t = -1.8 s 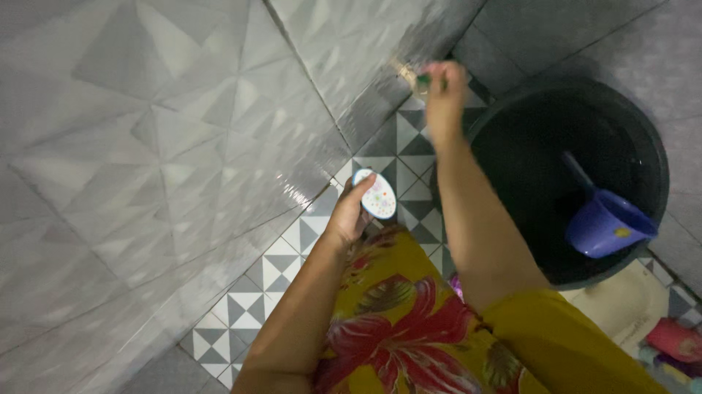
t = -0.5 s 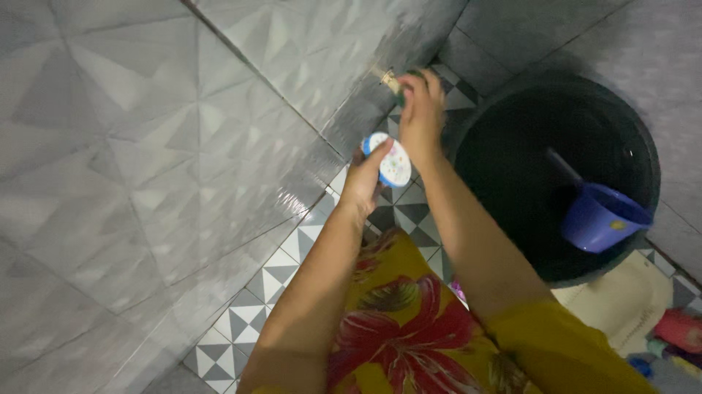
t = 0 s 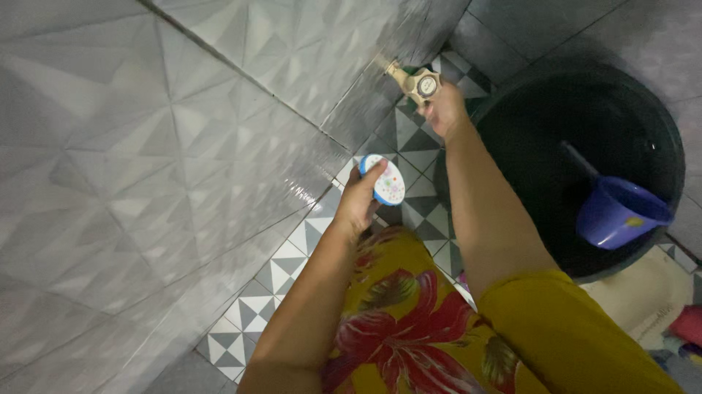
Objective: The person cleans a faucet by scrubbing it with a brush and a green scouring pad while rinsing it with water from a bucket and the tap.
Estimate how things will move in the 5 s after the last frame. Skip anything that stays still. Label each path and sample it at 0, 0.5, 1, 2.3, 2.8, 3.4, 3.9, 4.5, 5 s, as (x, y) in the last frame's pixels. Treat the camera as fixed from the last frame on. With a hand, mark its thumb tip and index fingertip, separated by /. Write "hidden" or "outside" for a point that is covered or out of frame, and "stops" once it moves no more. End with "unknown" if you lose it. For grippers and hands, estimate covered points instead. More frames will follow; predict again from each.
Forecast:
blue and white oval scrub brush: (383, 180) (380, 184) (379, 183) (391, 180) (391, 184) (386, 190) (365, 202) stops
green scouring pad: (410, 88) (431, 116) (419, 113) (406, 161) (410, 164) (402, 164) (396, 94) (391, 83) (394, 136)
cream star-shaped faucet knob: (426, 85) (426, 85) (426, 85) (426, 85) (449, 87) (444, 92) stops
left hand: (381, 165)/(377, 162) (380, 167)/(378, 165) (377, 166)/(376, 163) (382, 162)/(392, 162) (380, 164)/(396, 162) (378, 172)/(392, 166) (357, 183)/(369, 180) (359, 183)/(370, 180) (357, 191)/(368, 186)
right hand: (435, 82)/(420, 81) (439, 104)/(428, 100) (430, 105)/(423, 103) (410, 151)/(398, 150) (430, 96)/(442, 68) (415, 156)/(418, 148) (392, 90)/(393, 88) (387, 99)/(390, 95) (388, 142)/(401, 132)

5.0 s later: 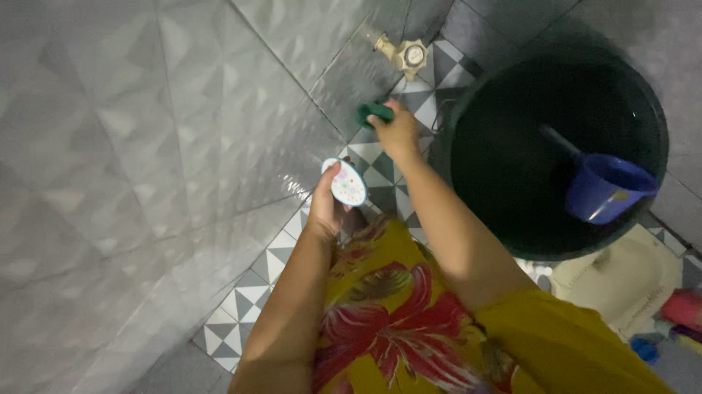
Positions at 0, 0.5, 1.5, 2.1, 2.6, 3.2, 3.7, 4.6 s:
blue and white oval scrub brush: (344, 182) (362, 193) (343, 157) hidden hidden hidden hidden hidden
green scouring pad: (374, 114) (392, 166) (396, 101) (389, 75) (371, 81) (379, 76) (386, 74) (381, 56)
left hand: (335, 166)/(347, 162) (352, 176)/(367, 172) (345, 173)/(339, 125) (342, 109)/(356, 65) (342, 112)/(354, 69) (348, 107)/(359, 63) (344, 109)/(355, 63) (347, 102)/(357, 58)
right hand: (367, 120)/(381, 110) (398, 157)/(394, 154) (400, 82)/(405, 78) (377, 69)/(385, 64) (370, 68)/(374, 65) (377, 60)/(378, 57) (377, 63)/(378, 59) (373, 49)/(374, 45)

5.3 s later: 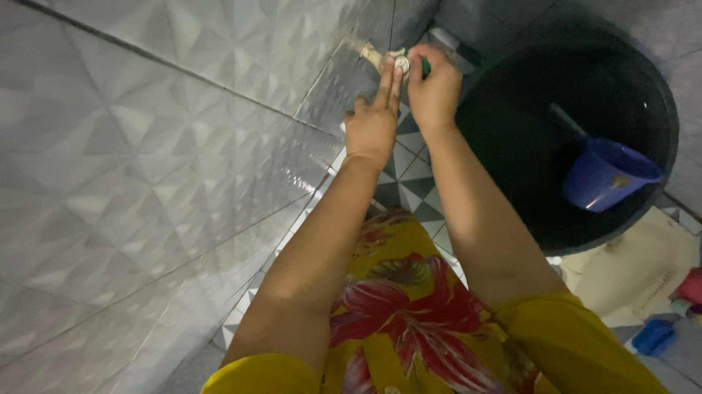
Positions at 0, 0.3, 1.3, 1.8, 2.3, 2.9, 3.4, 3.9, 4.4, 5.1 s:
green scouring pad: (423, 67) (425, 79) (423, 87) (420, 87) (421, 85) (416, 88) (422, 88) (415, 91) (423, 76) (416, 78)
right hand: (416, 58)/(416, 54) (417, 69)/(417, 64) (418, 74)/(418, 68) (415, 73)/(415, 68) (415, 75)/(415, 70) (410, 75)/(410, 70) (411, 76)/(411, 70) (411, 77)/(414, 74) (414, 64)/(415, 60) (416, 61)/(417, 59)

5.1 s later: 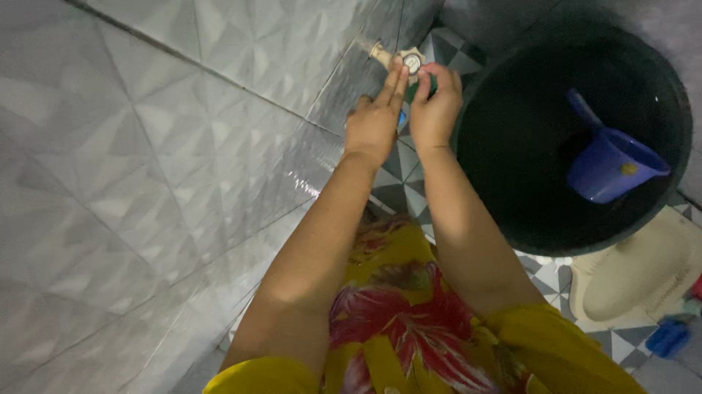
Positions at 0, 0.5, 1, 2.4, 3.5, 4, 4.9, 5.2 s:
blue and white oval scrub brush: (400, 119) (402, 116) (402, 116) (403, 114) (405, 116) (407, 120) (398, 147) (392, 148)
green scouring pad: (422, 88) (436, 68) (432, 78) (438, 64) (422, 81) (437, 78) (410, 58) (418, 76)
left hand: (383, 118)/(407, 69) (384, 115)/(407, 65) (384, 121)/(407, 64) (386, 116)/(408, 62) (384, 123)/(408, 66) (399, 135)/(404, 70) (402, 160)/(387, 99) (397, 164)/(381, 104)
right hand: (423, 71)/(424, 68) (427, 62)/(428, 59) (426, 60)/(427, 57) (431, 52)/(433, 51) (429, 51)/(430, 50) (440, 69)/(446, 61) (393, 57)/(397, 49) (398, 69)/(404, 59)

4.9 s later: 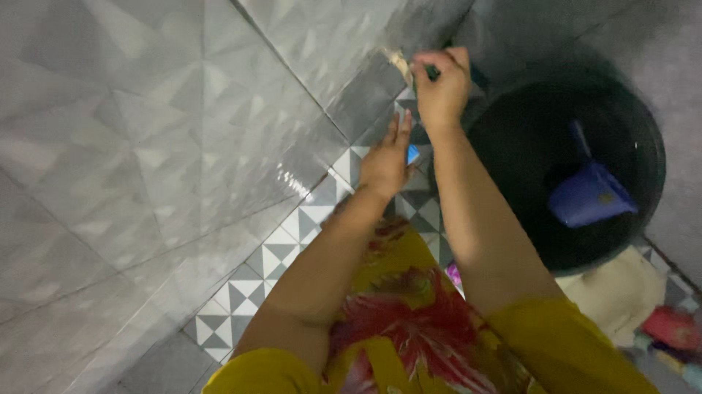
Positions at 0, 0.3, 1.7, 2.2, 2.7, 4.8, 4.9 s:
blue and white oval scrub brush: (410, 154) (405, 155) (399, 164) (421, 167) (426, 184) (422, 139) (416, 146)
green scouring pad: (432, 73) (437, 90) (436, 73) (434, 86) (440, 167) hidden hidden
left hand: (411, 167)/(405, 108) (406, 171)/(399, 112) (403, 177)/(389, 124) (431, 170)/(411, 114) (435, 185)/(432, 155) (430, 119)/(418, 109) (422, 116)/(413, 112)
right hand: (417, 70)/(421, 63) (419, 82)/(426, 73) (458, 41)/(453, 32) (461, 77)/(453, 71) (530, 187)/(517, 179) (539, 168)/(531, 160) (547, 219)/(537, 202)

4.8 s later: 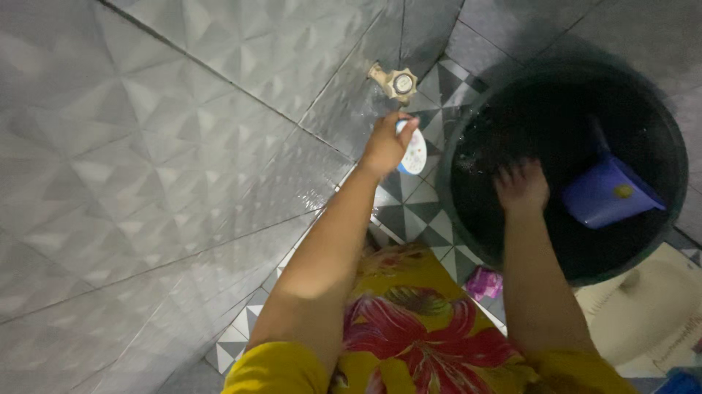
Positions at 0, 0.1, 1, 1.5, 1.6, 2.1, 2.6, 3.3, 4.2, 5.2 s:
blue and white oval scrub brush: (410, 148) (405, 155) (442, 92) (439, 78) (430, 75) (416, 79) (425, 59) (434, 55) (421, 66) (429, 101)
green scouring pad: hidden hidden (391, 117) (410, 114) (409, 111) (401, 121) (419, 101) (429, 99) (397, 101) (398, 96)
left hand: (414, 127)/(403, 119) (406, 126)/(398, 123) (393, 114)/(396, 102) (408, 120)/(403, 96) (409, 114)/(405, 88) (411, 117)/(416, 101) (431, 90)/(411, 87) (440, 89)/(426, 86) (409, 96)/(408, 91) (412, 90)/(410, 91)
right hand: (536, 163)/(528, 155) (555, 213)/(543, 197) (434, 98)/(465, 67) (432, 63)/(448, 39) (422, 78)/(445, 46) (396, 91)/(405, 54) (410, 44)/(419, 30) (416, 45)/(430, 34) (419, 76)/(435, 49) (440, 85)/(442, 85)

